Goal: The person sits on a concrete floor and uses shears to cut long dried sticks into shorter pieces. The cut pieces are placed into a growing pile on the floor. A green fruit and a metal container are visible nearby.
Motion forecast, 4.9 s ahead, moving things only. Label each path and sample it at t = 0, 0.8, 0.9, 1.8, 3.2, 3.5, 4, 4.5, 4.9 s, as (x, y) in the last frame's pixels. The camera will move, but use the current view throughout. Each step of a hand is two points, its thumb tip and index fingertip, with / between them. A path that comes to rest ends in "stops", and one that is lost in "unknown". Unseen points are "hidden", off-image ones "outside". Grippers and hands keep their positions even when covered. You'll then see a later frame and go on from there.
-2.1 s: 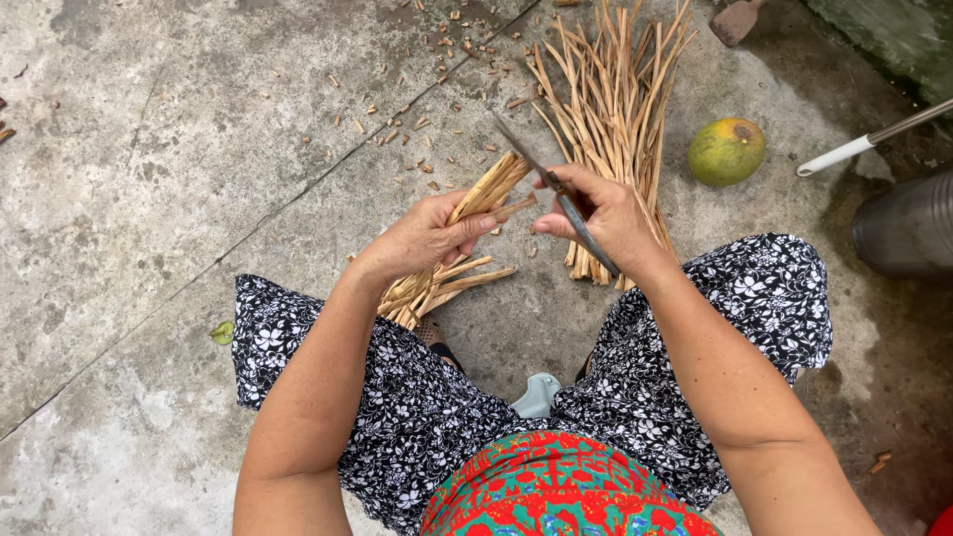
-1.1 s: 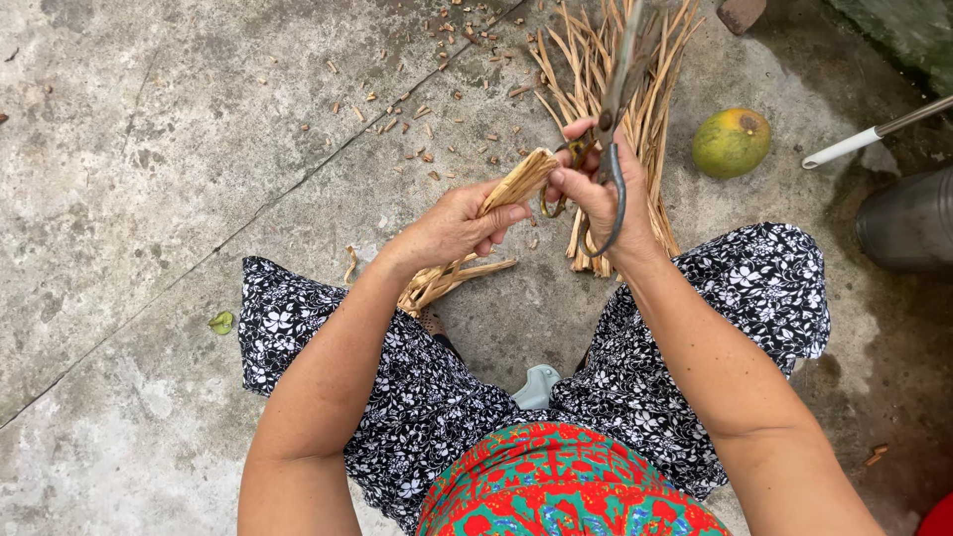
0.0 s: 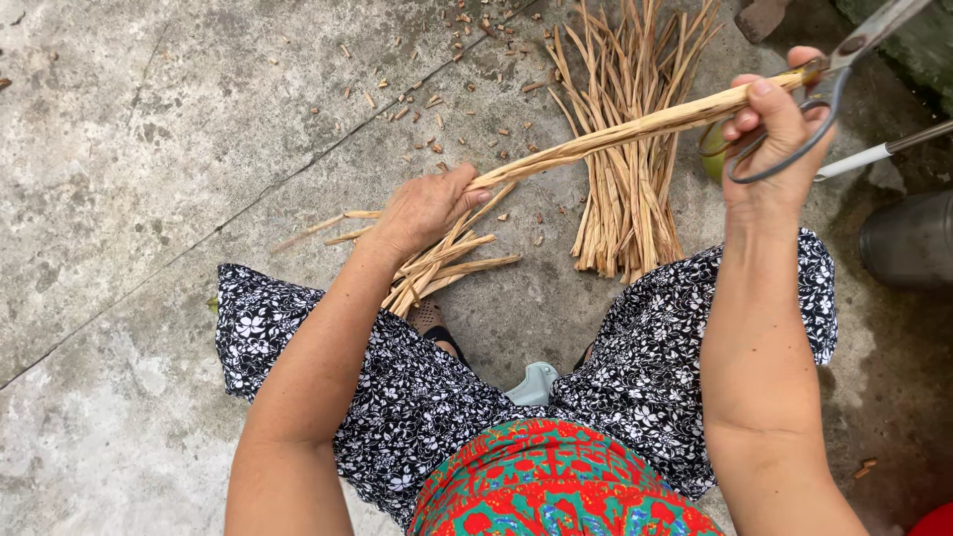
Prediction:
metal shears: (834, 64) (772, 53) (789, 54) (596, 144) (518, 157) (519, 163) (549, 156) (508, 197) (531, 201)
bunch of long dried stalks: (499, 176) (562, 215) (540, 166) (219, 83) (197, 102) (205, 102) (292, 98) (448, 204) (437, 190)
left hand: (488, 199)/(464, 191) (557, 238)/(558, 244) (536, 194)/(543, 201) (185, 62)/(193, 49) (175, 85)/(186, 73) (181, 85)/(192, 73) (295, 104)/(305, 96) (454, 206)/(467, 206) (460, 211)/(467, 187)
right hand: (762, 81)/(800, 54) (699, 76)/(723, 49) (740, 68)/(749, 45) (578, 160)/(573, 155) (514, 163)/(498, 178) (508, 171)/(502, 186) (525, 181)/(531, 165) (501, 233)/(512, 187) (515, 234)/(521, 208)

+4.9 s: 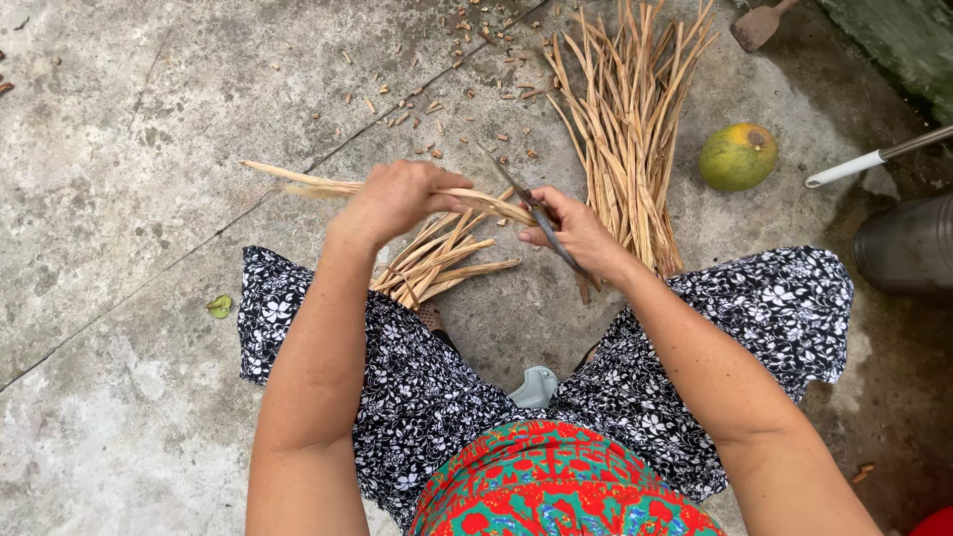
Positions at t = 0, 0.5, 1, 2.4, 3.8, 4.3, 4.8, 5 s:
metal shears: (532, 205) (604, 186) (650, 192) (697, 177) (618, 158) (721, 141) (755, 140) (751, 153)
bunch of long dried stalks: (439, 195) (475, 103) (633, 144) hidden hidden hidden hidden hidden
bunch of long dried stalks: hidden hidden hidden (425, 291) (469, 210) (523, 235) (527, 255) (528, 256)
left hand: (463, 215)/(470, 191) (440, 133)/(450, 97) (407, 113)/(414, 103) (452, 274)/(442, 262) (497, 204)/(502, 194) (533, 244)/(541, 232) (528, 273)/(531, 263) (529, 272)/(536, 257)
right hand: (517, 238)/(522, 213) (573, 190)/(582, 164) (641, 194)/(662, 178) (676, 218)/(694, 180) (583, 192)/(592, 161) (665, 159)/(688, 136) (713, 154)/(718, 133) (711, 162)/(713, 140)

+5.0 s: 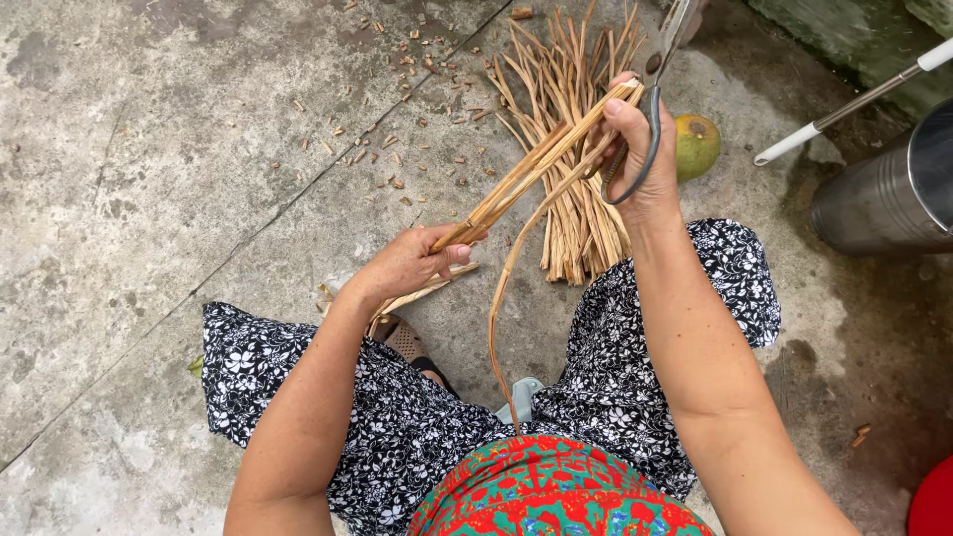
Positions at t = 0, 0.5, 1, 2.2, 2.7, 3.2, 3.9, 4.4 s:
metal shears: (652, 89) (610, 107) (619, 103) (541, 160) (507, 183) (511, 182) (506, 180) (534, 159)
bunch of long dried stalks: (465, 234) (470, 234) (474, 239) (404, 253) (389, 266) (377, 259) (381, 274) (390, 267)
left hand: (471, 251)/(480, 238) (486, 231)/(485, 241) (496, 244)/(503, 243) (448, 171)/(461, 178) (466, 200)/(464, 186) (439, 195)/(440, 188) (446, 206)/(444, 226) (440, 189)/(436, 225)
right hand: (615, 105)/(617, 85) (570, 127)/(580, 110) (572, 122)/(590, 103) (511, 202)/(524, 141) (490, 227)/(506, 181) (490, 218)/(502, 183) (497, 220)/(508, 175) (507, 192)/(512, 152)

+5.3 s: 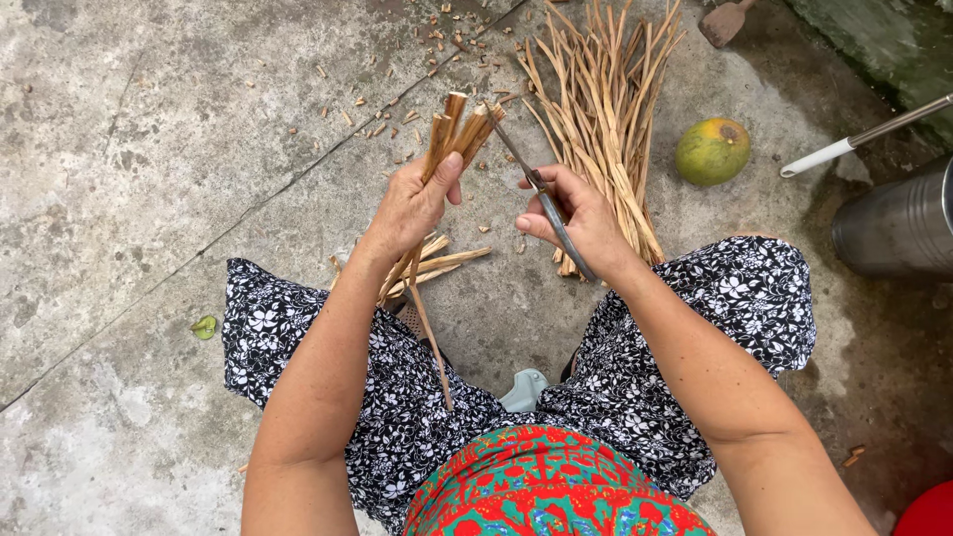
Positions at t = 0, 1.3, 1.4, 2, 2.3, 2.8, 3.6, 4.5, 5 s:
metal shears: (538, 185) (533, 170) (533, 171) (530, 174) (531, 175) (534, 170) (557, 142) (731, 75) (670, 97)
bunch of long dried stalks: (408, 246) (406, 248) (406, 248) (407, 249) (407, 248) (411, 260) (433, 243) (475, 205) (224, 115)
left hand: (455, 158)/(457, 192) (458, 170)/(464, 150) (459, 170)/(466, 150) (457, 168)/(467, 149) (454, 165)/(464, 144) (472, 188)/(480, 188) (523, 205)/(506, 191) (499, 206)/(487, 205) (221, 89)/(249, 84)
right hand: (517, 224)/(524, 187) (512, 212)/(524, 168) (510, 214)/(525, 164) (506, 210)/(521, 180) (508, 208)/(520, 181) (508, 203)/(520, 175) (513, 187)/(531, 141) (660, 109)/(692, 67) (661, 111)/(637, 100)

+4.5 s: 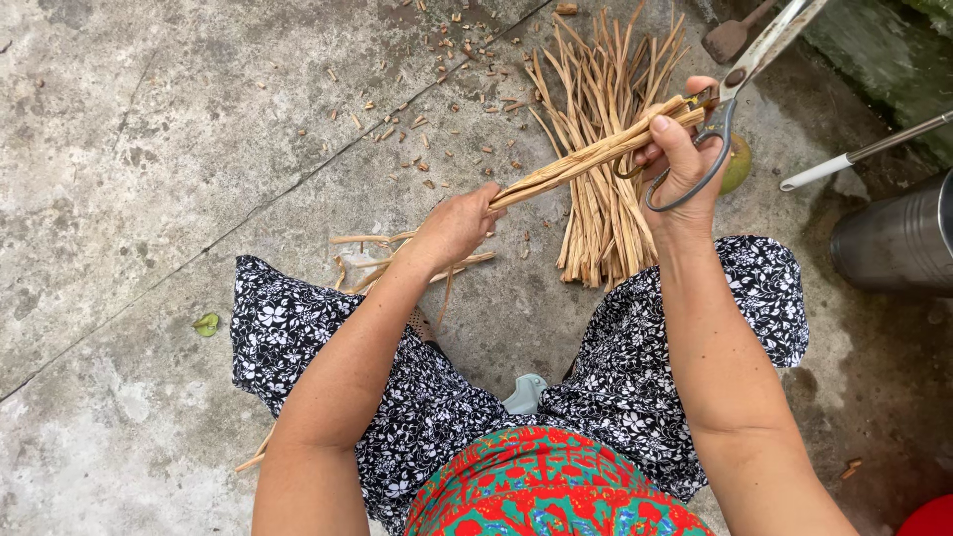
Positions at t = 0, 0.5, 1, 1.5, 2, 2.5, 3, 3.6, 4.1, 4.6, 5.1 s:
metal shears: (730, 89) (671, 109) (505, 209) (505, 204) (509, 188) (529, 167) (521, 212) (512, 199) (582, 124) (615, 112) (520, 207)
bunch of long dried stalks: (479, 208) (239, 115) (223, 143) (220, 159) (248, 134) (272, 130) (215, 142) (209, 152) (169, 190) (100, 191) (450, 230)
left hand: (503, 210)/(490, 210) (238, 90)/(265, 86) (172, 126)/(186, 109) (148, 150)/(162, 129) (184, 122)/(197, 97) (213, 111)/(232, 91) (134, 145)/(149, 119) (137, 147)/(153, 128) (87, 185)/(100, 166) (67, 170)/(64, 142) (464, 227)/(471, 222)
right hand: (661, 119)/(692, 81) (662, 122)/(639, 111) (484, 246)/(493, 203) (491, 225)/(490, 214) (493, 209)/(491, 200) (512, 190)/(509, 186) (512, 227)/(500, 228) (497, 212)/(493, 217) (579, 121)/(553, 135) (583, 114)/(587, 112) (515, 260)/(523, 201)

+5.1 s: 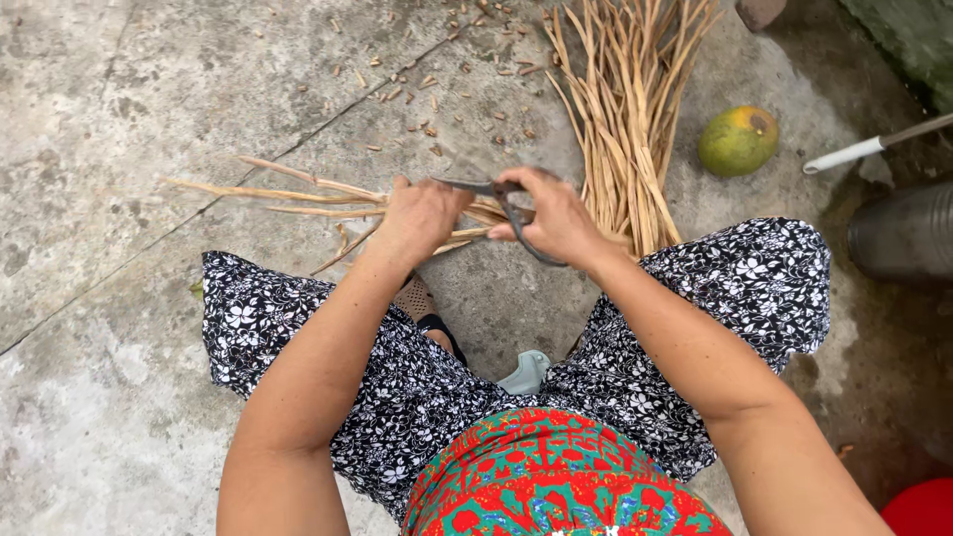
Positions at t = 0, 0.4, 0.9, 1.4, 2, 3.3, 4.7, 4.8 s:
metal shears: (499, 191) (581, 191) (630, 190) (629, 210) (655, 218) (676, 197) (724, 123) (715, 124)
bunch of long dried stalks: (432, 208) (512, 112) (623, 150) (617, 188) hidden hidden hidden hidden
small bunch of dried stalks: hidden hidden hidden hidden (419, 249) (418, 283) (518, 197) (517, 194)
left hand: (446, 205)/(453, 200) (501, 165)/(516, 127) (451, 144)/(453, 134) (378, 193)/(378, 181) (440, 235)/(443, 230) (435, 280)/(435, 273) (516, 200)/(519, 195) (516, 181)/(519, 171)
right hand: (491, 241)/(501, 185) (554, 190)/(571, 164) (609, 204)/(648, 186) (600, 216)/(639, 206) (632, 236)/(672, 218) (665, 226)/(672, 199) (654, 150)/(683, 127) (644, 151)/(672, 128)

